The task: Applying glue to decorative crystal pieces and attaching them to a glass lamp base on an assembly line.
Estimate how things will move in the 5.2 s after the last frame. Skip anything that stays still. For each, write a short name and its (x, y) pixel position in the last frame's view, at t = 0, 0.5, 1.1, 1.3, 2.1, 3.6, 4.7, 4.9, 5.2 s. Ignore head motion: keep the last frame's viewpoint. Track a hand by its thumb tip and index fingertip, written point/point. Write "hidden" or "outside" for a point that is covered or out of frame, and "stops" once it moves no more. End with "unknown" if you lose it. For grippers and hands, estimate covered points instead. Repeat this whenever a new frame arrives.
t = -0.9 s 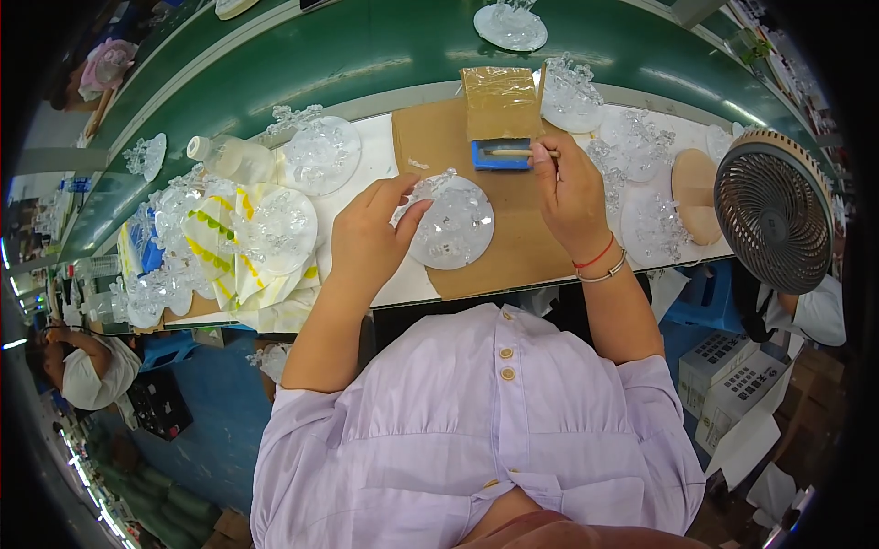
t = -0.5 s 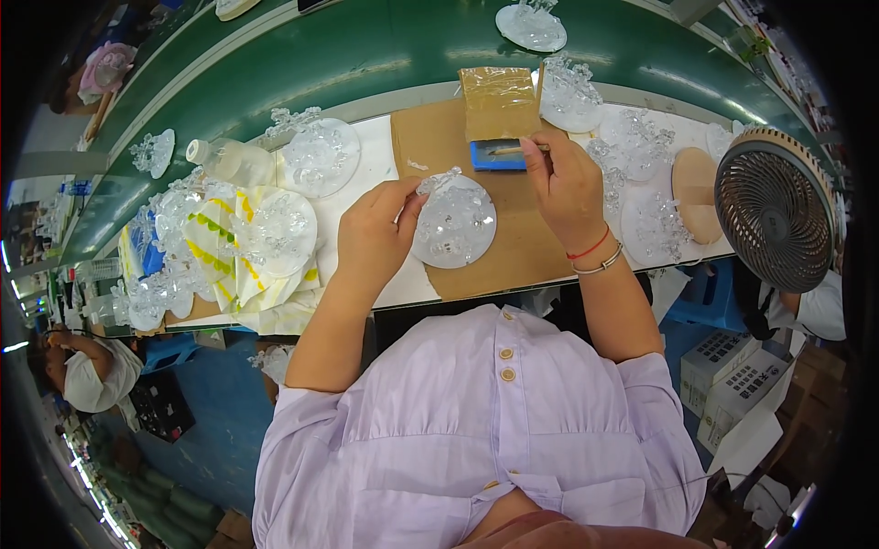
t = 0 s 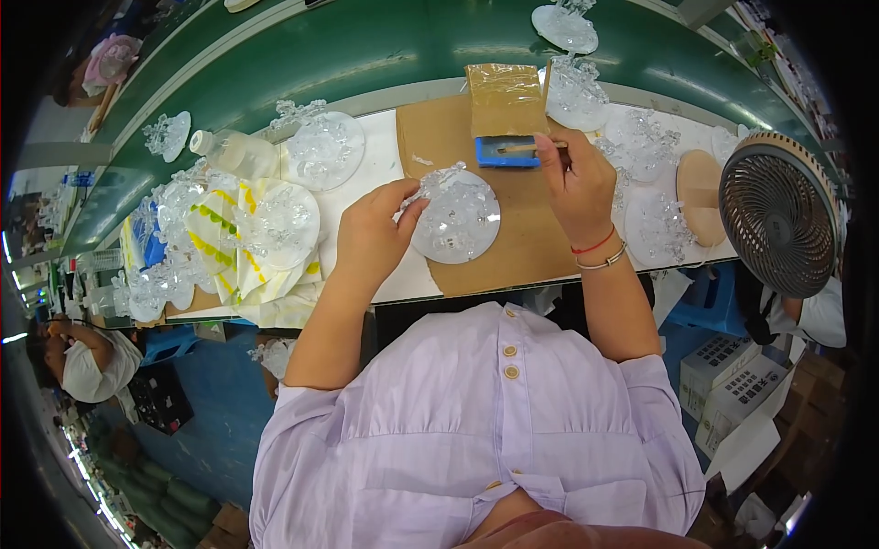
wooden glue stick: (530, 147) (568, 248) (514, 258) (503, 253) (502, 210) (456, 211) (452, 226) (452, 228) (463, 223)
crystal ornament on round white base: (169, 136) (169, 136) (169, 136) (169, 136) (169, 136) (169, 136) (372, 40) (386, 45) (423, 102)
left hand: (424, 202)/(414, 188) (431, 202)/(423, 187) (411, 212)/(410, 197) (409, 212)/(409, 198) (413, 209)/(413, 197) (418, 208)/(417, 196) (355, 37)/(372, 20) (367, 41)/(386, 27) (404, 106)/(423, 89)
right hand: (536, 139)/(549, 139) (615, 270)/(611, 259) (530, 273)/(535, 266) (512, 271)/(520, 265) (513, 205)/(521, 203) (462, 224)/(461, 215) (443, 242)/(459, 235) (448, 241)/(457, 232) (453, 230)/(467, 224)

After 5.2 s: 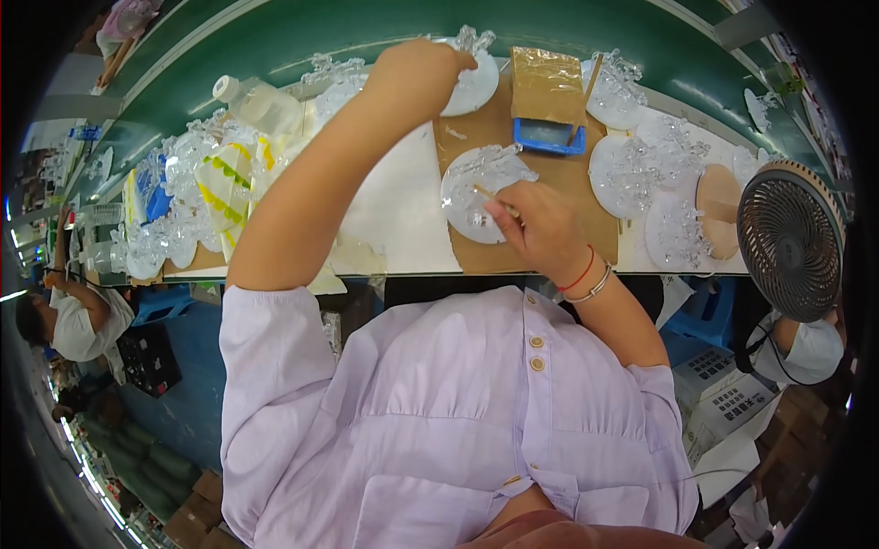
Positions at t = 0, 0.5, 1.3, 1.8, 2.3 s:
wooden glue stick: (497, 200) (493, 202) (505, 216) (516, 220) (527, 223)
crystal ornament on round white base: (468, 75) (438, 106) stops
left hand: (445, 77)/(466, 64) (470, 183)/(473, 162) stops
right hand: (487, 207)/(501, 202) (484, 206)/(502, 204) (505, 212)/(518, 214) (521, 216)/(533, 217) (538, 221)/(550, 225)

